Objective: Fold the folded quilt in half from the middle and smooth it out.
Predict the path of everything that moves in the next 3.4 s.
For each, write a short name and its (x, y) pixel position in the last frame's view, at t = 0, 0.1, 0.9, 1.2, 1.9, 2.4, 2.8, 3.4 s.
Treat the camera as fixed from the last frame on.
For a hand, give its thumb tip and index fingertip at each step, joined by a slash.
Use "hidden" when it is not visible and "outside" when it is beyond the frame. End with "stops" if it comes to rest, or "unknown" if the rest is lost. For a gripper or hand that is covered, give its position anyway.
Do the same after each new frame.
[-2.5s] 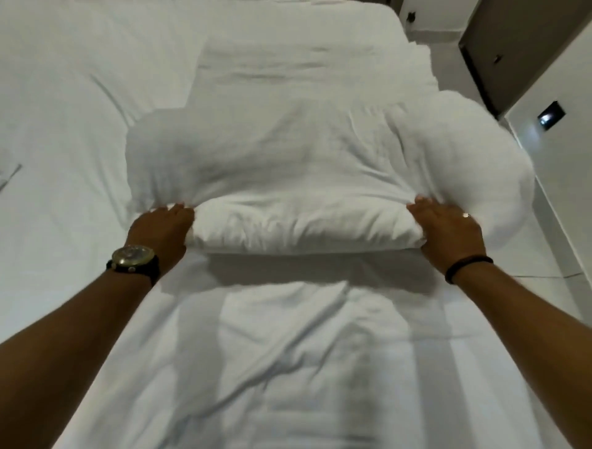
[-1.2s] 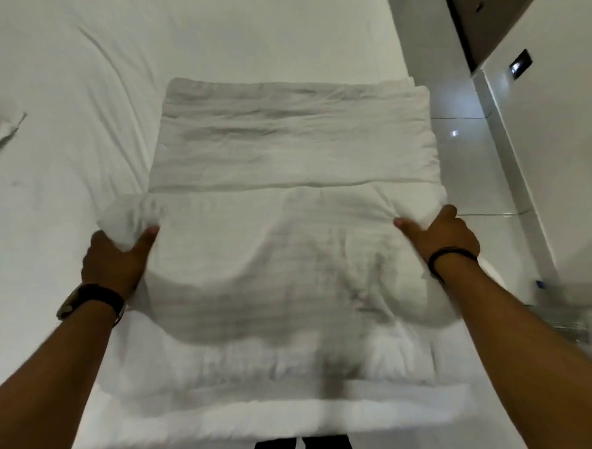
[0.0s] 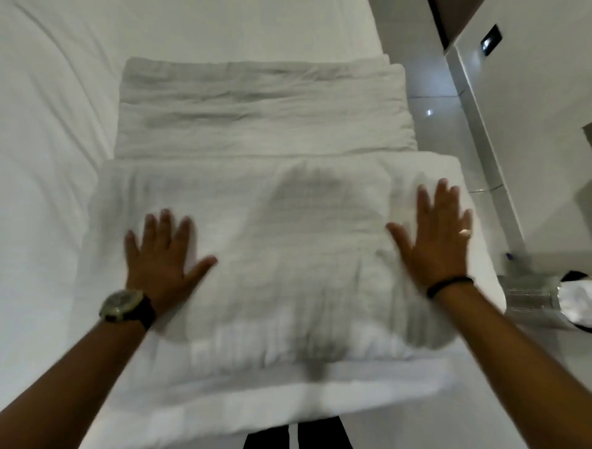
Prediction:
white folded quilt: (282, 222) (282, 217) (284, 221) (290, 266) (270, 198) (265, 109) (265, 107) (265, 117)
left hand: (217, 272)/(194, 231) (236, 330)/(215, 277) (147, 372)/(169, 322) outside/(153, 413) outside (163, 142)/(144, 116) (216, 94)/(198, 66) (224, 111)/(195, 76)
right hand: (381, 243)/(406, 209) (365, 294)/(382, 254) (390, 336)/(381, 308) (417, 388)/(406, 380) (448, 132)/(448, 130) (328, 131)/(346, 103) (280, 68)/(296, 43) (331, 33)/(364, 14)

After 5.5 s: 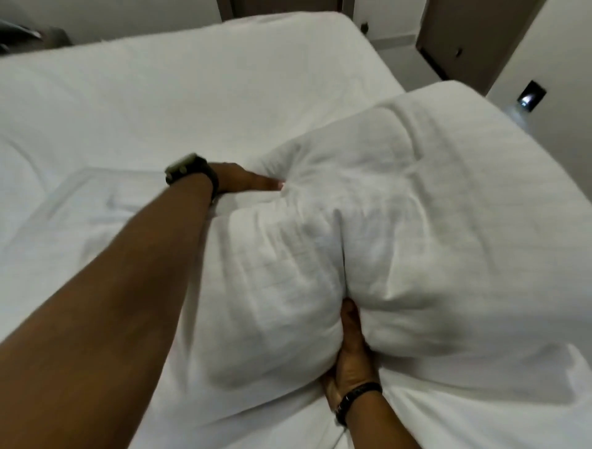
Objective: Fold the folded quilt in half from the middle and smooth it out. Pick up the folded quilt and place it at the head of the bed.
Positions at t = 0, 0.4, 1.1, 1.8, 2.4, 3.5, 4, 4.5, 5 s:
left hand: (273, 134)/(245, 149) (207, 238)/(184, 258) outside outside unknown
right hand: (346, 298)/(336, 290) (500, 400)/(429, 329) outside outside unknown

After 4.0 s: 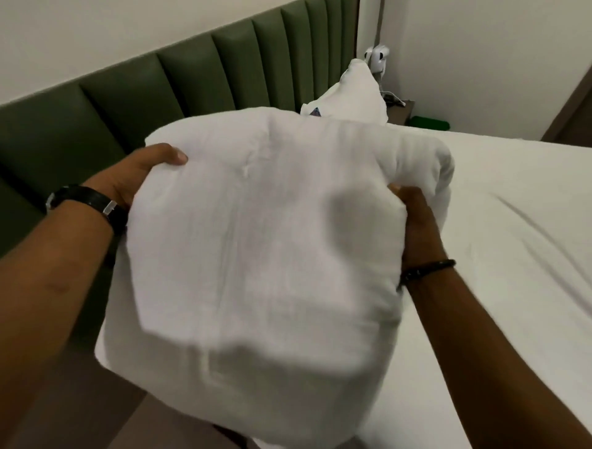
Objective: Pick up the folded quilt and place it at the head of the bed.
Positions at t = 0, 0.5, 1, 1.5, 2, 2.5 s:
white folded quilt: (273, 264) (214, 209) (215, 190) (291, 233) stops
white pillow: (430, 370) (430, 370) (430, 370) (394, 334) (418, 303) (249, 273)
left hand: (181, 161)/(199, 163) (217, 291)/(199, 277) (260, 275)/(257, 266) (369, 318)/(341, 310) (368, 241)/(353, 241) (203, 242)/(192, 247)
right hand: (390, 190)/(383, 199) (297, 271)/(320, 279) (365, 278)/(378, 277) (454, 351)/(464, 372) (533, 300)/(536, 297) (290, 280)/(298, 283)

